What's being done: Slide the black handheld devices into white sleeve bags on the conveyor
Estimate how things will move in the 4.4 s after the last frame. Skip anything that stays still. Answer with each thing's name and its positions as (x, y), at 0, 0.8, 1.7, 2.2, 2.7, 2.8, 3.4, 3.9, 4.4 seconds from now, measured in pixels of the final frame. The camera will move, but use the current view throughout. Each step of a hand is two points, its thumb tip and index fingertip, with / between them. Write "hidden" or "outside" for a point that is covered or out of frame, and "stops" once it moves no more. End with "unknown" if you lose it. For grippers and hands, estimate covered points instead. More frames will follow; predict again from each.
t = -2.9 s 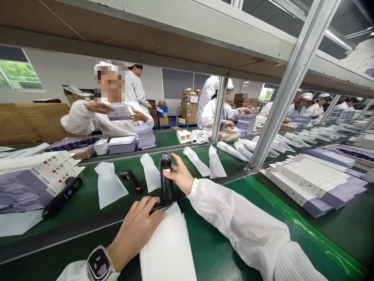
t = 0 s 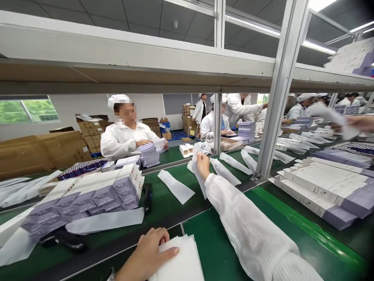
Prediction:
white sleeve bag: (198, 172) (214, 179) (214, 179) (214, 179) hidden hidden hidden hidden hidden
black handheld device: (147, 197) (180, 182) (173, 202) hidden hidden hidden hidden hidden hidden
white sleeve bag: (178, 260) (176, 268) (174, 279) (178, 274) (204, 192) (206, 185) (225, 173) stops
black handheld device: (64, 240) (64, 240) (64, 240) (64, 240) (64, 240) (64, 240) (149, 205) (159, 208) (161, 211)
left hand: (174, 245)/(167, 247) (171, 239)/(169, 242) (173, 240)/(168, 246) (168, 220)/(161, 230) (174, 248)/(167, 249) (173, 247)/(166, 248) (167, 242)/(169, 246) (174, 241)/(168, 250) (174, 239)/(165, 249)
right hand: (197, 155)/(194, 158) (174, 184)/(181, 171) (173, 192)/(178, 176) (173, 243)/(166, 236) unknown

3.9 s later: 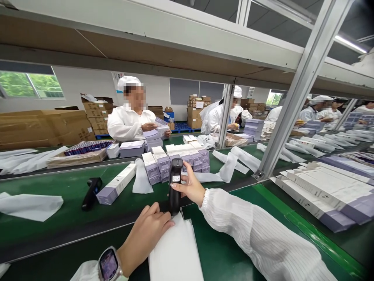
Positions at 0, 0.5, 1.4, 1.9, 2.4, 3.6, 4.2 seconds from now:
white sleeve bag: (175, 250) (176, 252) (185, 189) (200, 184) (231, 173) stops
black handheld device: (91, 194) (91, 194) (91, 194) (91, 194) (144, 174) hidden hidden
white sleeve bag: hidden hidden (174, 255) (176, 257) (170, 249) (164, 247) (189, 171)
left hand: (175, 222)/(168, 229) (175, 221)/(166, 228) (170, 212)/(170, 215) (175, 225)/(170, 229) (173, 223)/(173, 225) (171, 207)/(159, 218) (178, 232)/(173, 228)
right hand: (173, 185)/(181, 163) (176, 177)/(185, 165) (202, 163)/(201, 169) (212, 166)/(215, 167) (147, 182)/(148, 173) (171, 204)/(167, 213) (193, 149)/(192, 153)

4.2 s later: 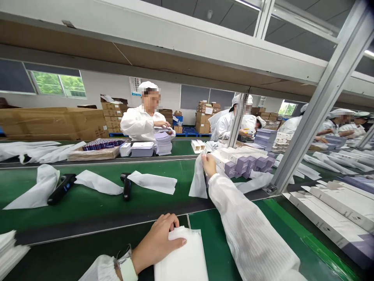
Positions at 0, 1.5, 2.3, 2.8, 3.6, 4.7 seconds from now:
white sleeve bag: (199, 176) (243, 174) stops
black handheld device: (126, 186) (186, 196) hidden hidden hidden hidden
white sleeve bag: (180, 256) (183, 264) (189, 196) (199, 187) (243, 181) (243, 181)
black handheld device: (61, 190) (61, 190) (61, 190) (61, 190) (61, 190) (183, 190)
white sleeve bag: hidden hidden (182, 260) (182, 260) (178, 254) (184, 251)
left hand: (185, 238)/(179, 233) (180, 230)/(169, 234) (172, 210)/(171, 206) (178, 237)/(172, 237) (179, 226)/(178, 231) (181, 215)/(170, 223)
right hand: (203, 155)/(202, 158) (178, 190)/(183, 174) (198, 169)/(197, 174) (213, 172)/(214, 167) (152, 190)/(153, 182) (180, 185)/(183, 171)

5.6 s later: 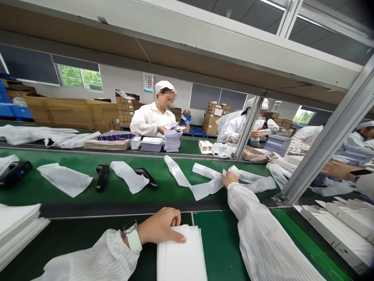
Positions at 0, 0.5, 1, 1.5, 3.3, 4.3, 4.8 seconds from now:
white sleeve bag: (207, 188) (238, 183) stops
black handheld device: (147, 177) (152, 176) (191, 171) (190, 191) hidden hidden hidden
white sleeve bag: (181, 254) (181, 244) (181, 246) (182, 249) (267, 184) (267, 184) hidden
white sleeve bag: hidden hidden hidden hidden (188, 248) (204, 243) (223, 238)
left hand: (186, 240)/(179, 229) (182, 227)/(179, 233) (184, 222)/(176, 229) (187, 221)/(177, 225) (179, 222)/(173, 227) (187, 201)/(182, 211) (182, 189)/(183, 193)
right hand: (221, 172)/(222, 173) (157, 186)/(156, 178) (191, 180)/(200, 158) (186, 185)/(191, 169) unknown

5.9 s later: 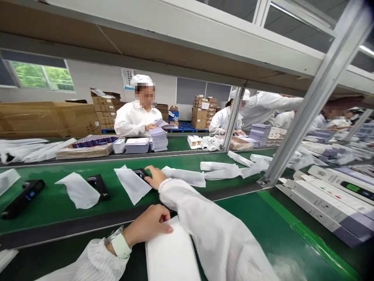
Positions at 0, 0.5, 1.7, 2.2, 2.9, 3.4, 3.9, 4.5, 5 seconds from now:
black handheld device: (143, 175) (169, 167) hidden hidden hidden hidden hidden hidden hidden
white sleeve bag: (172, 253) (172, 243) (177, 226) (230, 174) (230, 174) (230, 174) (230, 174) (230, 174) hidden
black handheld device: (99, 187) (99, 187) (99, 187) (99, 187) (178, 171) (177, 181) (177, 184) hidden hidden
white sleeve bag: hidden hidden hidden (172, 247) (170, 241) (170, 244) (175, 243) (181, 231) (204, 166)
left hand: (172, 226)/(165, 227) (174, 216)/(166, 224) (166, 195)/(169, 190) (172, 230)/(163, 229) (171, 217)/(167, 223) (174, 220)/(170, 224) (172, 212)/(169, 218) (164, 194)/(165, 185) (172, 227)/(164, 226)
right hand: (147, 177)/(145, 170) (167, 171)/(169, 161) (182, 180)/(182, 182) (211, 161)/(212, 157) (175, 166)/(183, 151) (176, 173)/(186, 158) (176, 174)/(184, 163) (176, 182)/(176, 184) (223, 160)/(223, 164)

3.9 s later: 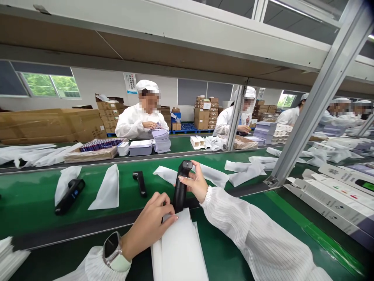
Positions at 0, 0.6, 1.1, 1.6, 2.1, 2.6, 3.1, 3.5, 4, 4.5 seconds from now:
white sleeve bag: (180, 246) (186, 233) (208, 166) (234, 168) (234, 168) (234, 168) (234, 168) (234, 168) (234, 168) hidden
black handheld device: (140, 183) (140, 183) (140, 183) (140, 183) (185, 169) (180, 186) (179, 193) (181, 194) hidden hidden
white sleeve bag: hidden hidden (176, 248) (179, 247) (177, 246) (179, 248) (160, 251) (169, 236) (195, 227) (221, 171)
left hand: (177, 214)/(174, 219) (169, 195)/(170, 186) (177, 229)/(169, 228) (178, 222)/(170, 227) (179, 219)/(175, 226) (180, 218)/(169, 224) (179, 206)/(173, 217) (173, 195)/(170, 203) (165, 190)/(166, 187) (182, 228)/(174, 226)
right hand: (180, 175)/(188, 164) (181, 184)/(181, 185) (228, 160)/(228, 164) (214, 162)/(216, 158) (183, 171)/(187, 161) (178, 183)/(185, 166) (180, 181)/(179, 182) (176, 186)/(177, 186) (179, 182)/(180, 190) (224, 162)/(225, 158)

